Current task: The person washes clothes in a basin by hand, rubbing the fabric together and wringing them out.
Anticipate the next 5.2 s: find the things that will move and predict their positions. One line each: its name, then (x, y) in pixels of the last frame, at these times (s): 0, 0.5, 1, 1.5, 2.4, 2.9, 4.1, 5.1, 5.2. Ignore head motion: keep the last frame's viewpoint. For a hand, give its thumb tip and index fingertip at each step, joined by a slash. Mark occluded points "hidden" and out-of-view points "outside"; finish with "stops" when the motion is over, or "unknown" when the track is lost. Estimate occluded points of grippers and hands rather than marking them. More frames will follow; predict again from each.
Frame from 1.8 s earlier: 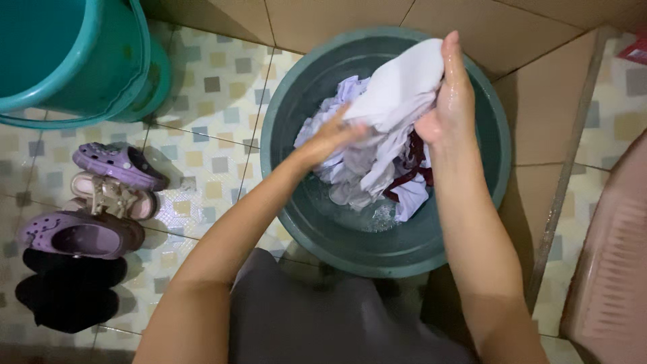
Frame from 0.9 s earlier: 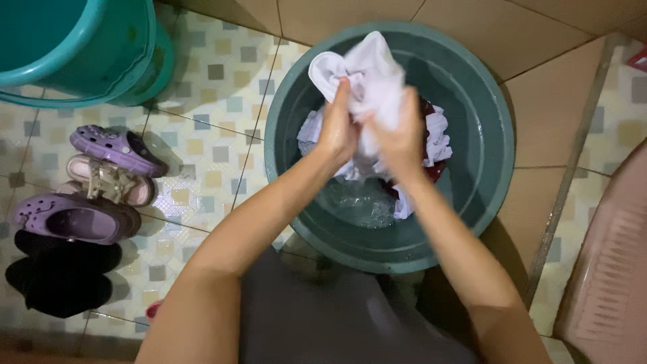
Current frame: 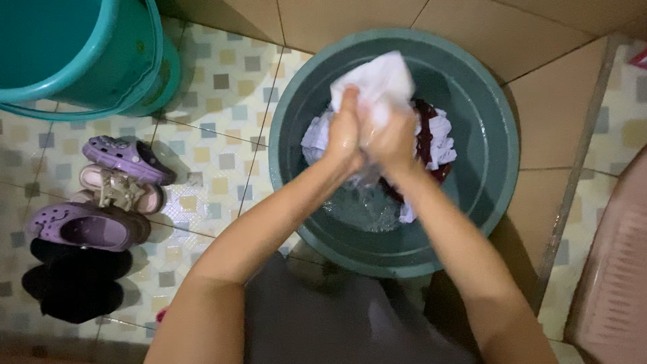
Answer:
white garment: (373, 101) (377, 126) (383, 112) (378, 113) (381, 113) (367, 120) (381, 117) (399, 131) (392, 126)
left hand: (347, 90)/(377, 91) (359, 87)/(388, 96) (368, 99)/(384, 106) (344, 91)/(362, 91) (355, 85)/(381, 99) (341, 66)/(365, 71) (365, 103)/(389, 114) (405, 103)/(403, 93) (415, 98)/(412, 94)
right hand: (356, 119)/(367, 121) (398, 77)/(395, 88) (374, 113)/(391, 70) (400, 112)/(415, 95) (346, 140)/(352, 140) (396, 146)/(395, 124) (356, 141)/(363, 147) (454, 85)/(453, 65) (459, 49)/(449, 28)

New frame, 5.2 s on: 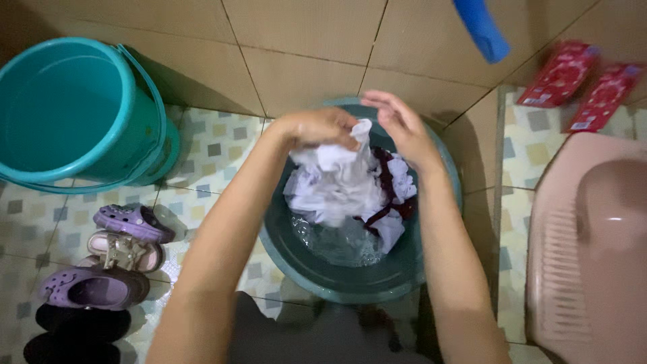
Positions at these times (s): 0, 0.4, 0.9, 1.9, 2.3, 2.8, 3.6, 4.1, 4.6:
white garment: (344, 172) (343, 144) (343, 119) (350, 137) (329, 170) (345, 157) (332, 174) (332, 150) (351, 120)
left hand: (356, 149)/(355, 147) (334, 120)/(336, 105) (315, 89)/(315, 79) (351, 115)/(351, 103) (315, 80)/(323, 101) (331, 93)/(342, 104) (326, 90)/(332, 105) (323, 57)/(334, 86) (344, 88)/(343, 100)
right hand: (380, 113)/(373, 100) (350, 120)/(341, 118) (369, 86)/(366, 86) (365, 73)/(359, 74) (336, 107)/(335, 101) (332, 90)/(335, 95) (317, 127)/(321, 130) (331, 108)/(348, 105) (390, 50)/(379, 42)

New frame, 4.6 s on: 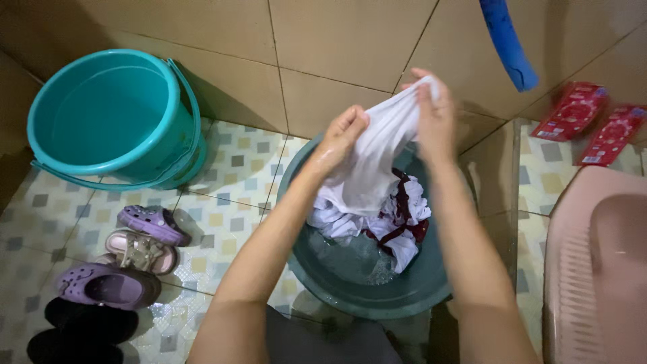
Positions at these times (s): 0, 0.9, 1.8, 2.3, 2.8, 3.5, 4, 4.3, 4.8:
white garment: (376, 152) (352, 207) (346, 211) (358, 202) (357, 180) (341, 198) (362, 184) (350, 201) (360, 195)
left hand: (372, 121)/(368, 132) (352, 125)/(360, 133) (344, 118)/(352, 132) (350, 121)/(364, 130) (381, 118)/(385, 126) (328, 113)/(338, 130) (348, 114)/(362, 124) (341, 114)/(354, 122) (349, 116)/(356, 126)
right hand: (420, 90)/(410, 82) (354, 127)/(355, 133) (329, 168)/(336, 168) (350, 135)/(356, 131) (378, 147)/(387, 147) (322, 180)/(332, 164) (344, 130)/(350, 124) (331, 161)/(340, 160) (347, 135)/(354, 134)

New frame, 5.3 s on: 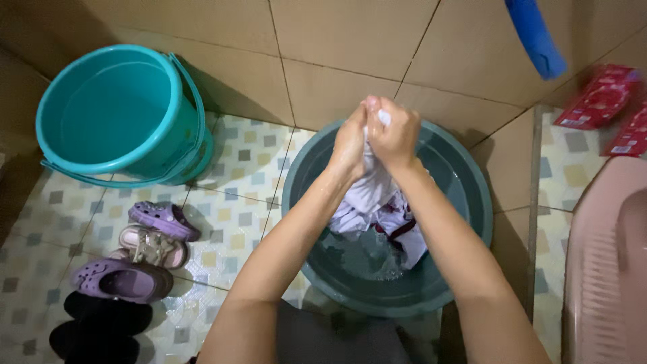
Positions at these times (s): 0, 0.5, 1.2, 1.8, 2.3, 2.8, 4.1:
white garment: (371, 180) (373, 177) (383, 149) (372, 175) (357, 197) (349, 204) (382, 155)
left hand: (359, 114)/(367, 123) (364, 100)/(385, 105) (366, 128)/(366, 134) (358, 112)/(376, 123) (353, 114)/(363, 125) (353, 106)/(356, 128) (377, 137)/(373, 120)
right hand: (369, 109)/(365, 108) (374, 101)/(379, 112) (447, 72)/(437, 69) (363, 110)/(363, 112) (342, 149)/(350, 140) (336, 165)/(338, 165) (402, 103)/(395, 97)

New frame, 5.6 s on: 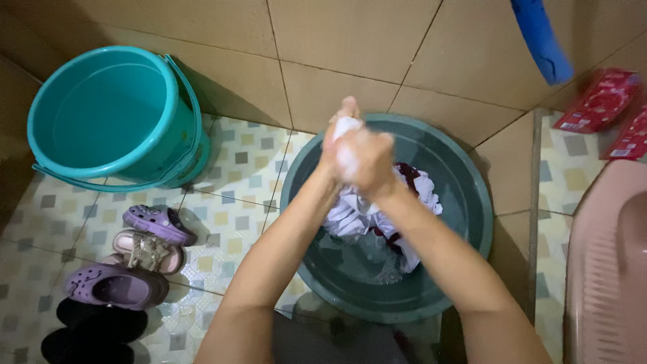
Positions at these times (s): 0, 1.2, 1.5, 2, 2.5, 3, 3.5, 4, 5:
white garment: (351, 194) (369, 157) (362, 156) (373, 148) (372, 151) (378, 144) (361, 184) (369, 174) (364, 170)
left hand: (346, 111)/(360, 113) (346, 89)/(373, 104) (359, 95)/(365, 106) (358, 127)/(357, 119) (372, 113)/(367, 116) (357, 129)/(365, 130) (333, 103)/(348, 118) (345, 116)/(362, 121) (349, 104)/(353, 109)
right hand: (339, 144)/(352, 147) (371, 91)/(376, 92) (379, 117)/(379, 114) (415, 81)/(415, 69) (392, 95)/(389, 81) (411, 86)/(409, 77) (344, 127)/(357, 129) (363, 88)/(367, 110) (329, 156)/(333, 152)

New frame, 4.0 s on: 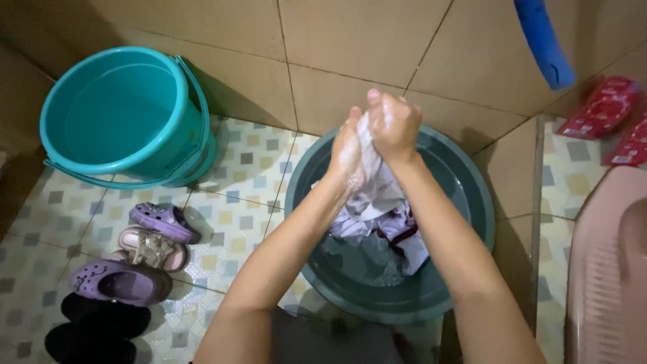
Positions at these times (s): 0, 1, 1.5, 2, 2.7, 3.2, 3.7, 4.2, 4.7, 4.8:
white garment: (374, 177) (369, 173) (366, 174) (389, 152) (372, 168) (359, 176) (359, 178) (358, 186) (365, 165) (372, 155)
left hand: (352, 120)/(368, 125) (356, 108)/(359, 113) (349, 85)/(354, 114) (388, 139)/(386, 128) (354, 105)/(369, 118) (346, 104)/(364, 113) (342, 109)/(360, 115) (347, 108)/(364, 113) (355, 85)/(368, 107) (372, 98)/(369, 106)
right hand: (370, 93)/(374, 114) (335, 158)/(339, 154) (365, 149)/(362, 133) (430, 86)/(423, 86) (369, 90)/(377, 106) (341, 152)/(349, 151) (335, 158)/(348, 166) (346, 137)/(351, 139) (363, 139)/(380, 132) (377, 121)/(379, 122)

